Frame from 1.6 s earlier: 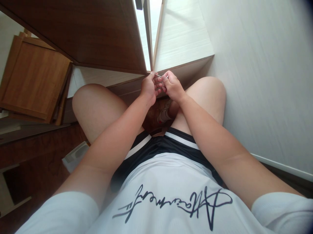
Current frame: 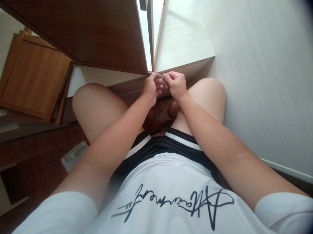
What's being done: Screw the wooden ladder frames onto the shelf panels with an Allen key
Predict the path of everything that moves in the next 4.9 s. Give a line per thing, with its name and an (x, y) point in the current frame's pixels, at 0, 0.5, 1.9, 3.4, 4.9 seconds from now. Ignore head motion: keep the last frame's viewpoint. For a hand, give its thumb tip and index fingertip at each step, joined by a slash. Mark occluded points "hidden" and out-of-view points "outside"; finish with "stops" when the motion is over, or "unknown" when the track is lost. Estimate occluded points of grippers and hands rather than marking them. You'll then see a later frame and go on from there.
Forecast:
right hand: (163, 73)/(166, 80) (164, 69)/(167, 82) (164, 72)/(167, 83) (164, 70)/(168, 82) (170, 65)/(168, 81)

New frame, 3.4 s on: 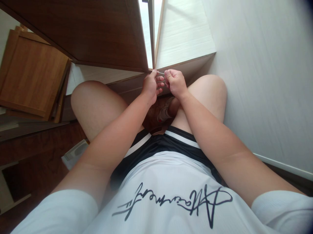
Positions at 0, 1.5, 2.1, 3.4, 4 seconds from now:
right hand: (164, 67)/(168, 79) (170, 62)/(168, 79) (169, 68)/(172, 80) (167, 64)/(169, 78) (165, 66)/(168, 80)

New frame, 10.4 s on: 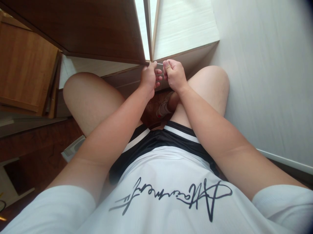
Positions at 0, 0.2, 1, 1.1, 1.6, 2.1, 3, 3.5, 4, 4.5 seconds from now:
right hand: (163, 58)/(166, 73) (163, 57)/(166, 73) (162, 58)/(167, 74) (161, 59)/(167, 74) (161, 61)/(166, 75) (161, 61)/(168, 74) (162, 60)/(168, 72) (162, 60)/(168, 73) (163, 56)/(167, 73) (167, 53)/(168, 74)

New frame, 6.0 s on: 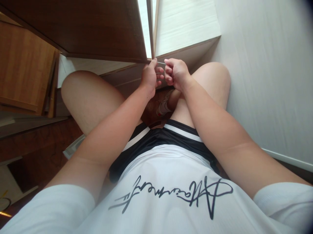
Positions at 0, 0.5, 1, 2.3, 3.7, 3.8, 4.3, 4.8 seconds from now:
left hand: (156, 56)/(158, 63) (157, 54)/(161, 63) (156, 56)/(158, 64) (153, 54)/(157, 60) (148, 55)/(155, 57) (147, 54)/(156, 57) (146, 53)/(156, 57) (154, 54)/(158, 62)

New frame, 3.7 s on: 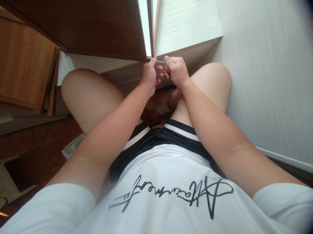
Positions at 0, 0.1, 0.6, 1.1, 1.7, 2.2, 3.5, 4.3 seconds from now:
left hand: (149, 54)/(157, 56) (148, 53)/(157, 56) (148, 52)/(157, 56) (156, 53)/(159, 61) (156, 53)/(159, 59) (156, 52)/(159, 59) stops

